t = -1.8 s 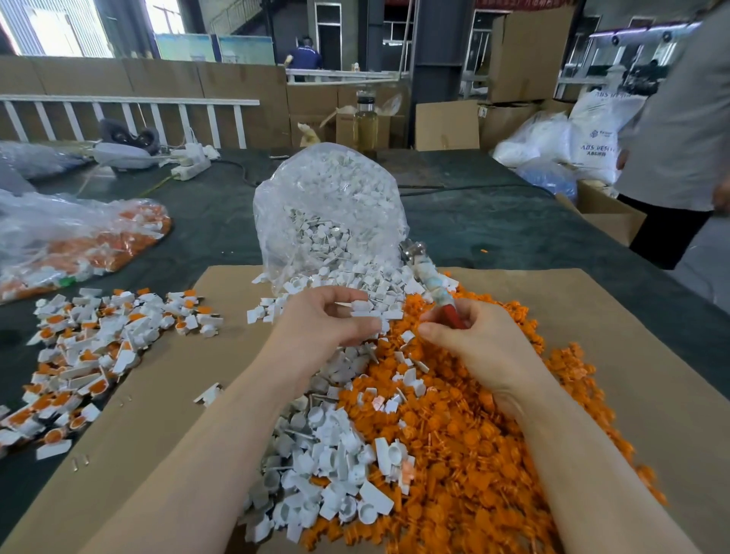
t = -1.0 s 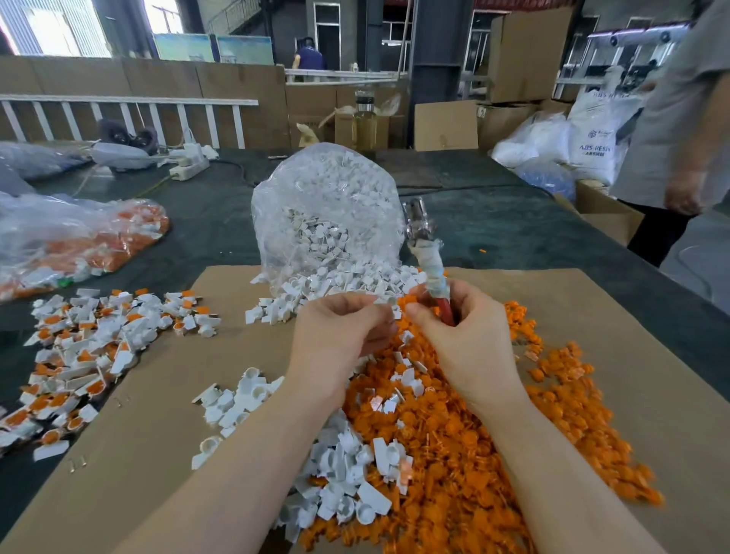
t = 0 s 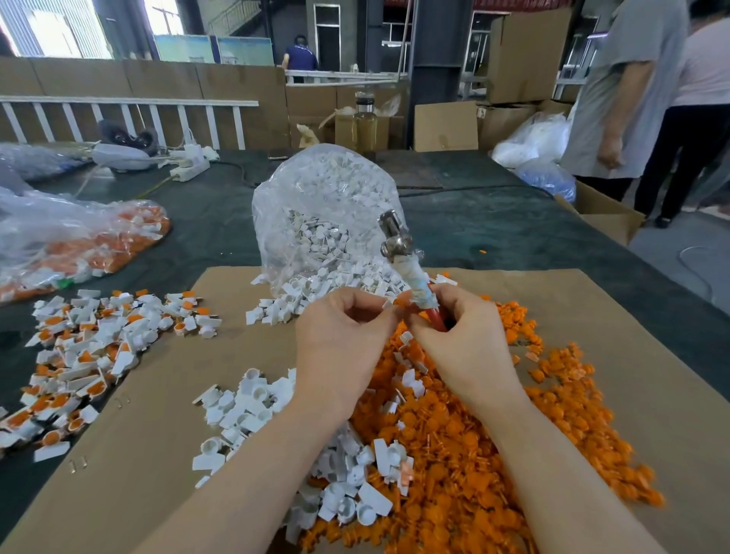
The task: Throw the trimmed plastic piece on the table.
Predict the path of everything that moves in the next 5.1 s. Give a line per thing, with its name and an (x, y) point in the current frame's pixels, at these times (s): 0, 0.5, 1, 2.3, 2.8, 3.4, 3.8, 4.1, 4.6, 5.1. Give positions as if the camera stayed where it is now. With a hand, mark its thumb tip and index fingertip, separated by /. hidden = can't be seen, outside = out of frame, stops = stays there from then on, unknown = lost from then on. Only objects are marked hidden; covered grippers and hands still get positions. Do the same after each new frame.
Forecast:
pliers with taped red handles: (411, 271) (434, 289) (420, 311) (445, 288) (440, 303) (426, 303) (434, 280) (437, 274) (437, 264) (430, 266)
white plastic piece: (390, 305) (379, 292) (374, 287) hidden hidden hidden hidden hidden hidden hidden
orange plastic cap: (401, 302) (386, 292) (379, 285) hidden hidden hidden hidden hidden hidden hidden
white plastic piece: hidden hidden hidden hidden hidden hidden (368, 309) (384, 310) (377, 299) (391, 296)
left hand: (400, 301)/(393, 307) (383, 293)/(376, 292) (376, 289)/(372, 289) (306, 359)/(296, 358) (162, 321)/(156, 306) (351, 348)/(333, 346) (375, 324)/(384, 303) (386, 323)/(377, 313) (387, 307)/(375, 304) (400, 303)/(395, 304)
right hand: (406, 308)/(401, 294) (423, 345)/(421, 328) (420, 358)/(412, 349) (451, 324)/(446, 332) (442, 327)/(456, 341) (423, 325)/(434, 321) (427, 318)/(424, 308) (422, 318)/(423, 311) (414, 302)/(419, 303) (411, 295)/(423, 294)

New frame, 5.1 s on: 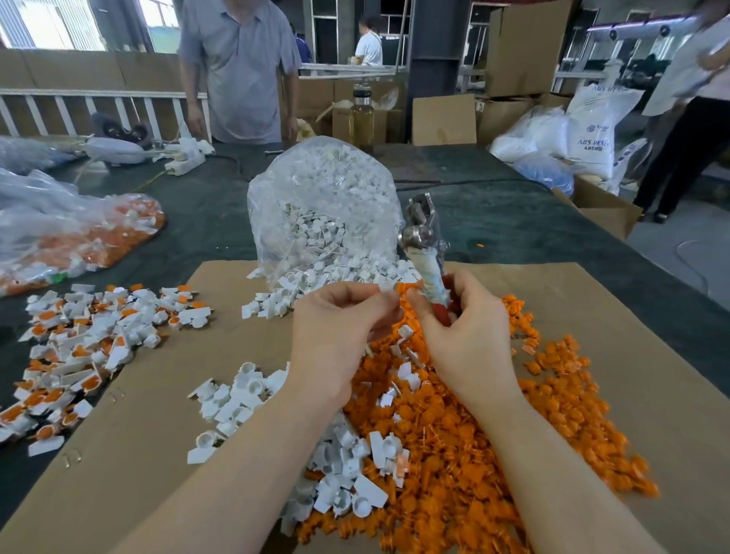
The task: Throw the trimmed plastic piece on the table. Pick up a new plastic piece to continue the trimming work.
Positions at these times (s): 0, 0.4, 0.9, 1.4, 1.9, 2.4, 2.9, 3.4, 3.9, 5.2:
pliers with taped red handles: (425, 258) (426, 257) (411, 265) (419, 293) (415, 302) (407, 304) (447, 289) (422, 315) (438, 286) (434, 260)
white plastic piece: (387, 289) (396, 290) (387, 293) (371, 281) (367, 276) (362, 276) hidden hidden hidden hidden
orange plastic cap: (404, 289) (408, 288) (400, 292) (379, 281) (376, 277) hidden hidden hidden hidden hidden
white plastic piece: hidden hidden hidden hidden hidden hidden hidden hidden (353, 346) (389, 301)
left hand: (396, 296)/(391, 297) (401, 294)/(399, 291) (394, 289)/(386, 300) (374, 281)/(372, 285) (370, 276)/(369, 279) (366, 280)/(365, 283) (173, 362)/(213, 340) (341, 312)/(337, 310) (363, 360)/(364, 334) (403, 311)/(393, 307)
right hand: (407, 288)/(419, 286) (408, 291)/(418, 285) (405, 306)/(404, 306) (418, 349)/(407, 329) (421, 358)/(404, 339) (414, 343)/(406, 347) (449, 313)/(461, 329) (424, 334)/(429, 323) (434, 314)/(444, 319) (409, 293)/(413, 293)

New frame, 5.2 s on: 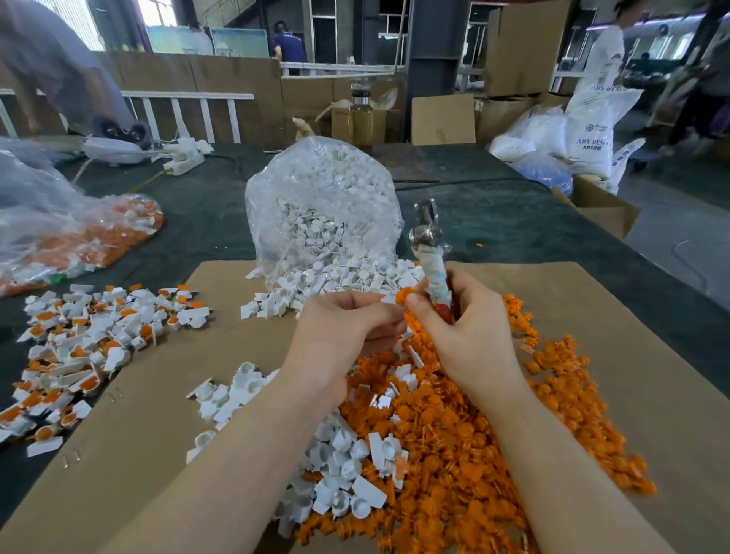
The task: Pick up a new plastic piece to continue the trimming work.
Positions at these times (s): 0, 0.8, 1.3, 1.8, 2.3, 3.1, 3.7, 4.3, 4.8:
pliers with taped red handles: (432, 259) (434, 259) (424, 262) (422, 282) (418, 303) (432, 290) (427, 314) stops
white plastic piece: (388, 300) (393, 290) (392, 291) (375, 284) (369, 279) (239, 287) hidden hidden hidden
orange plastic cap: (404, 296) (406, 289) (404, 290) (386, 284) (379, 279) (227, 287) hidden hidden hidden
left hand: (402, 311)/(391, 307) (405, 300)/(395, 294) (404, 297)/(394, 290) (382, 284)/(377, 286) (375, 280)/(370, 279) (233, 281)/(240, 282) (270, 270)/(268, 268) (350, 334)/(357, 315) (377, 335)/(364, 313)
right hand: (408, 292)/(412, 292) (413, 288)/(417, 286) (404, 292)/(409, 285) (411, 333)/(412, 323) (416, 353)/(404, 346) (423, 317)/(432, 324) (424, 333)/(433, 324) (425, 335)/(430, 327) (425, 333)/(437, 332)

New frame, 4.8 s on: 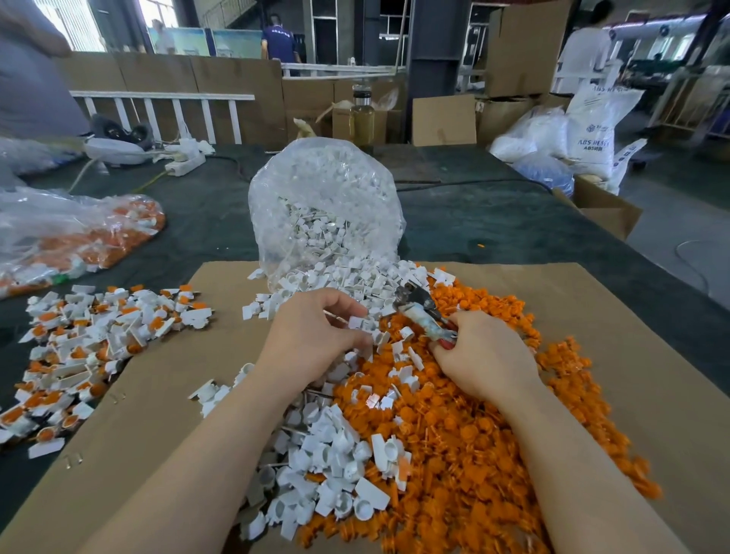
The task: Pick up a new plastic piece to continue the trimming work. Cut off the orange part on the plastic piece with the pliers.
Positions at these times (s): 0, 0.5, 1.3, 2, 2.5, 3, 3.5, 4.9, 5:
pliers with taped red handles: (425, 315) (447, 272) (441, 264) (426, 268) (424, 268) (424, 279) (419, 307) (433, 309) (428, 312)
white plastic piece: (358, 323) (370, 308) (377, 293) (388, 295) (394, 297) (378, 294) (370, 285) hidden hidden
orange plastic cap: hidden hidden (408, 299) (403, 296) (405, 296) (389, 294) (380, 282) hidden hidden
left hand: (379, 337)/(366, 314) (382, 314)/(377, 302) (386, 300)/(388, 289) (398, 305)/(386, 300) (400, 304)/(398, 298) (385, 292)/(378, 294) (377, 284)/(372, 284) (156, 294)/(176, 277) (204, 260)/(214, 261)
right hand: (427, 335)/(439, 333) (431, 300)/(439, 305) (413, 297)/(414, 303) (406, 297)/(417, 292) (405, 299)/(415, 298) (416, 325)/(414, 315) (417, 357)/(403, 338) (437, 330)/(450, 338) (433, 333)/(437, 330)

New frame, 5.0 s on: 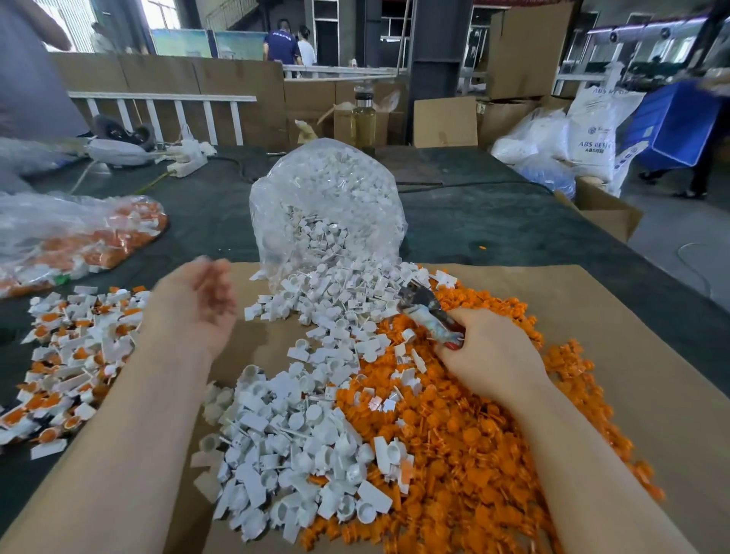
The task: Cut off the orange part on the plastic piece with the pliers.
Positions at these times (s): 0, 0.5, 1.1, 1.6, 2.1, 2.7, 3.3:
pliers with taped red handles: (430, 314) (426, 319) (435, 293) (453, 266) (443, 264) (436, 270) (425, 274)
white plastic piece: hidden (376, 344) (386, 309) (399, 308) (396, 307) (404, 303) (394, 300)
orange plastic cap: hidden hidden hidden (427, 301) (410, 298) stops
left hand: (206, 261)/(216, 262) (364, 339)/(374, 334) (384, 312)/(385, 303) (408, 321)/(402, 304) (400, 309)/(396, 309) (408, 308)/(409, 306) (412, 300)/(399, 308)
right hand: (435, 335)/(439, 331) (436, 342)/(441, 335) (425, 318)/(438, 326) (427, 298)/(428, 304) (412, 293)/(418, 294) (413, 294)/(423, 300) (411, 303)/(414, 300)

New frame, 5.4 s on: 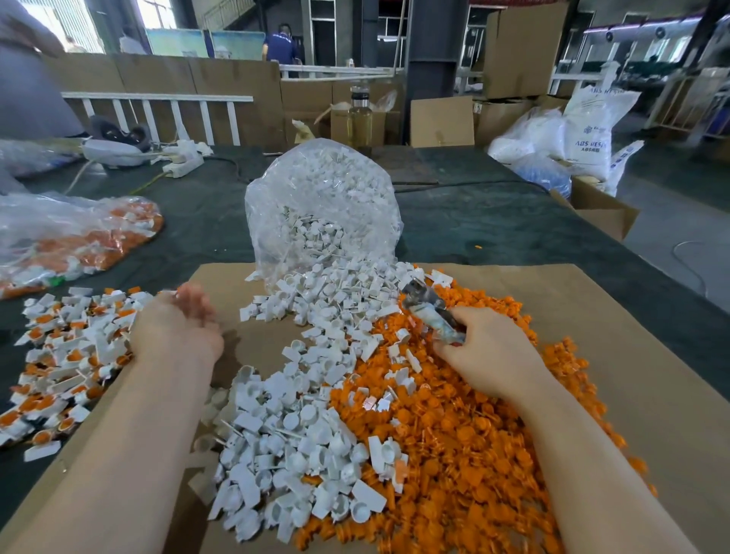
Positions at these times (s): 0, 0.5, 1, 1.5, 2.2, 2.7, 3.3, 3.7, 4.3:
pliers with taped red handles: (432, 313) (415, 322) (430, 296) (431, 279) (431, 277) stops
white plastic piece: hidden hidden (366, 332) (391, 313) (386, 306) (396, 308) (400, 303) (393, 299) (396, 298)
left hand: (170, 298)/(180, 283) (368, 343)/(380, 335) (373, 325)/(381, 326) (400, 324)/(396, 321) (398, 318)/(393, 318) (405, 311)/(407, 311) (406, 306)/(406, 306) stops
right hand: (432, 335)/(443, 339) (416, 345)/(424, 342) (426, 328)/(426, 321) (415, 317)/(413, 302) (404, 307)/(409, 303) (406, 297)/(413, 293) (408, 294)/(415, 298) (407, 294)/(416, 294) (407, 301)/(419, 299)

